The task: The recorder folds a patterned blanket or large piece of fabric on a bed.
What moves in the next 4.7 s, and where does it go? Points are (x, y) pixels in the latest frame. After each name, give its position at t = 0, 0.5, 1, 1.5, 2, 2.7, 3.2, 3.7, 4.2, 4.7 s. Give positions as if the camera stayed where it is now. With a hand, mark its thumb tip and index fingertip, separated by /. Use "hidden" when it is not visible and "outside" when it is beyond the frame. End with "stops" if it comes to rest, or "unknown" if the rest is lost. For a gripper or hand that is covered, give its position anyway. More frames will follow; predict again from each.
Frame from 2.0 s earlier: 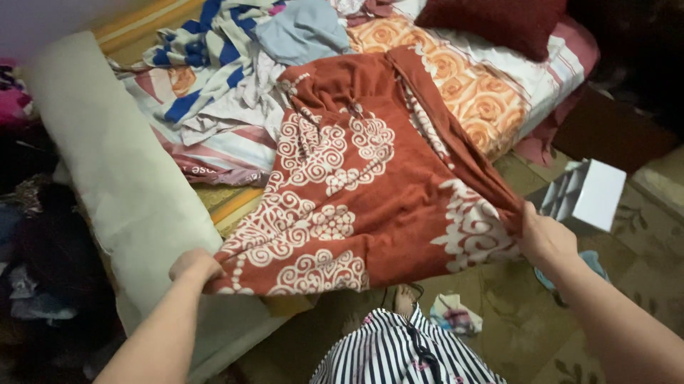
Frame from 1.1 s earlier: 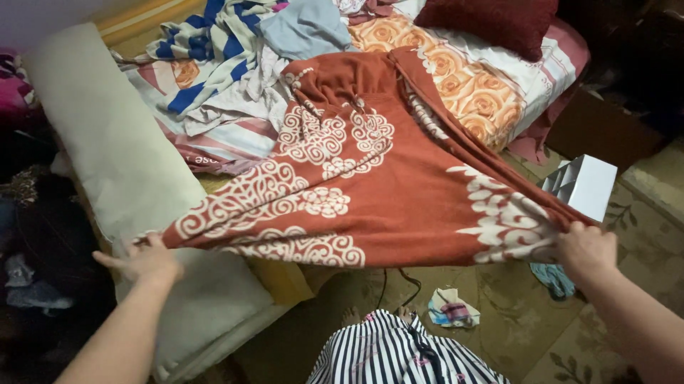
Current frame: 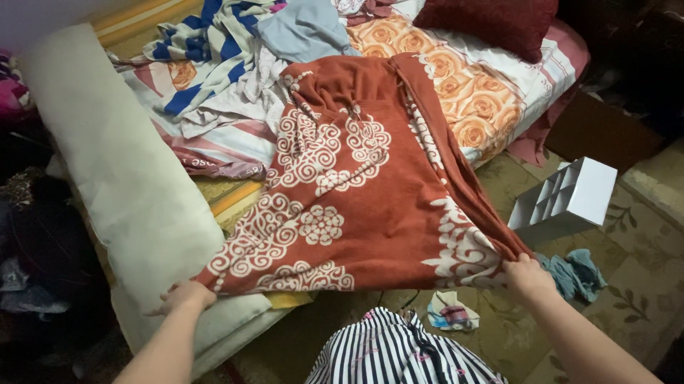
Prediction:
rust-red blanket with white ornamental pattern: (363, 192) (348, 179) (348, 179) (348, 179) (348, 179) (338, 166) (338, 153) (338, 175) (346, 171) (344, 174)
left hand: (214, 297)/(182, 285) (257, 240)/(238, 219) (348, 150)/(331, 126) (362, 136)/(349, 120) (370, 160)/(360, 141) (348, 139)/(351, 137) (289, 109)/(294, 108) (197, 110)/(202, 102) (350, 158)/(342, 120) (313, 128)/(321, 116)
right hand: (512, 284)/(505, 267) (494, 259)/(488, 225) (442, 166)/(439, 140) (408, 133)/(402, 109) (394, 136)/(383, 114) (370, 136)/(352, 107) (344, 154)/(332, 141) (399, 193)/(391, 181) (348, 150)/(351, 127) (377, 181)/(401, 171)

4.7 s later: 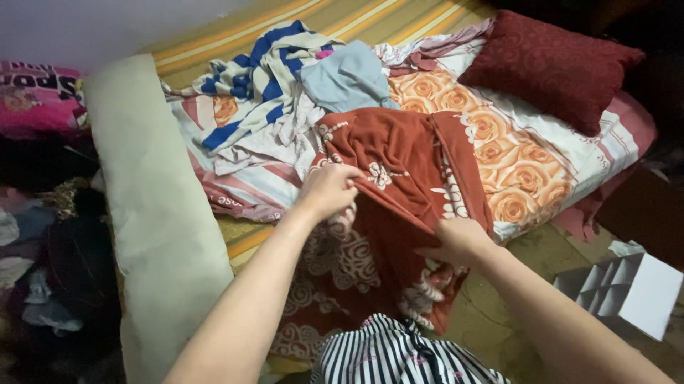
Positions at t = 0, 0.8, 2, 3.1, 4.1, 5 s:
left hand: (354, 190)/(366, 177) (325, 177)/(336, 163) (369, 213)/(358, 231) (381, 220)/(399, 212) (394, 192)/(382, 228) (342, 168)/(341, 170)
right hand: (418, 254)/(448, 245) (486, 259)/(489, 255) (394, 233)/(371, 215) (422, 232)/(399, 204) (404, 228)/(389, 204) (411, 250)/(405, 239)

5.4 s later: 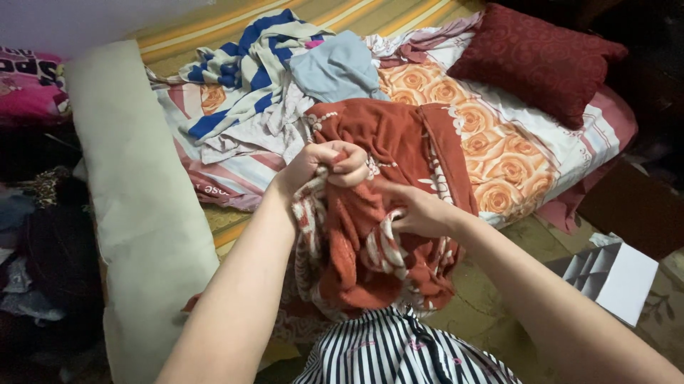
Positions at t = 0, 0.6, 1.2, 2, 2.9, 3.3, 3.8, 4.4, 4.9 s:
left hand: (337, 165)/(331, 165) (303, 171)/(313, 178) (364, 227)/(355, 234) (369, 161)/(379, 164) (277, 140)/(266, 145) (295, 154)/(276, 145) (413, 177)/(409, 179) (376, 147)/(381, 158) (399, 174)/(407, 175)
right hand: (387, 225)/(379, 170) (426, 184)/(426, 173) (368, 254)/(353, 239) (375, 219)/(370, 177) (468, 181)/(463, 171) (457, 165)/(459, 157) (417, 185)/(424, 164) (433, 164)/(431, 163) (405, 190)/(405, 171)

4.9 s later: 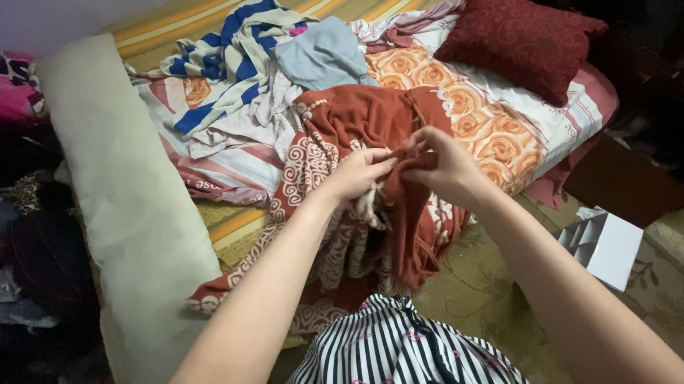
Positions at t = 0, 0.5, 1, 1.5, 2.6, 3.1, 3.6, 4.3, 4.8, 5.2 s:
rust-red blanket with white ornamental pattern: (374, 197) (375, 197) (374, 212) (366, 211) (367, 165) (364, 185) (369, 185) (358, 188) stops
left hand: (395, 162)/(402, 163) (398, 171)/(403, 168) (279, 238)/(296, 194) (227, 180)/(223, 176) (192, 21)/(196, 18) (234, 84)/(234, 79) (240, 60)/(242, 63) (318, 148)/(307, 131) (295, 222)/(285, 200) (268, 238)/(252, 220)
right hand: (403, 179)/(401, 160) (411, 184)/(416, 172) (493, 185)/(484, 175) (535, 185)/(556, 178) (568, 22)/(568, 11) (517, 54)/(519, 49) (507, 44)/(495, 50) (424, 123)/(439, 104) (374, 208)/(389, 176) (338, 249)/(352, 212)

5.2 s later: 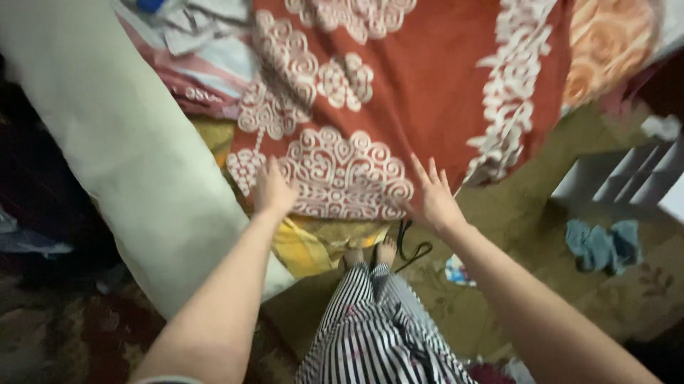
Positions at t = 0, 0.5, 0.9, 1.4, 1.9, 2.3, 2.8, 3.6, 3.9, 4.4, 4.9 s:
rust-red blanket with white ornamental pattern: (395, 85) (395, 85) (389, 94) (408, 78) (417, 77) (429, 82) (443, 93) (453, 84) (448, 86) stops
left hand: (295, 180)/(270, 154) (273, 158)/(231, 139) (262, 168)/(225, 163) (309, 177)/(293, 160) (317, 187)/(299, 166) (314, 227)/(285, 210) (278, 203)/(265, 197) (241, 190)/(247, 172) (177, 177)/(181, 167) (70, 171)/(60, 155) (113, 188)/(98, 188)
right hand: (394, 205)/(415, 154) (376, 194)/(387, 148) (368, 190)/(377, 144) (358, 235)/(368, 178) (303, 282)/(327, 206) (311, 290)/(317, 230) (329, 283)/(345, 243) (415, 194)/(390, 176) (468, 199)/(427, 179) (527, 204)/(509, 179) (640, 184)/(597, 169)

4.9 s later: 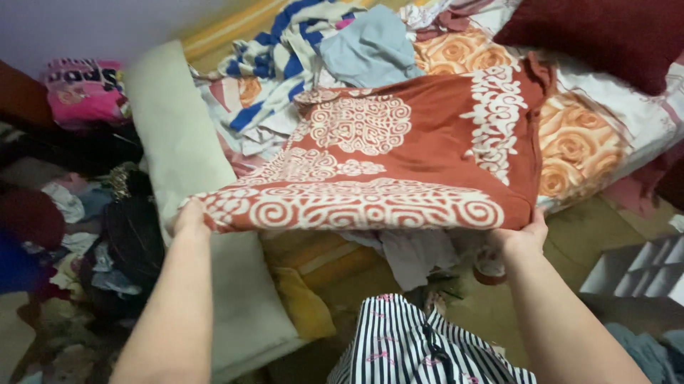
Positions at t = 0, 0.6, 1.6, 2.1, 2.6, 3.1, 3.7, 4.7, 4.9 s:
rust-red blanket with white ornamental pattern: (406, 155) (410, 160) (398, 173) (399, 186) (408, 178) (399, 143) (410, 120) stops
left hand: (201, 201)/(194, 203) (182, 215)/(174, 224) (184, 222)/(184, 220) (188, 245)/(189, 243) (195, 207)/(198, 204) (218, 114)/(220, 115) (305, 127)/(310, 130) (326, 167)/(315, 166) (331, 171)/(319, 168)
right hand: (531, 201)/(510, 198) (597, 210)/(564, 202) (620, 207)/(612, 198) (655, 270)/(645, 259) (647, 220)/(645, 214) (613, 64)/(606, 65) (527, 78)/(526, 91) (417, 133)/(426, 115) (398, 135)/(405, 118)

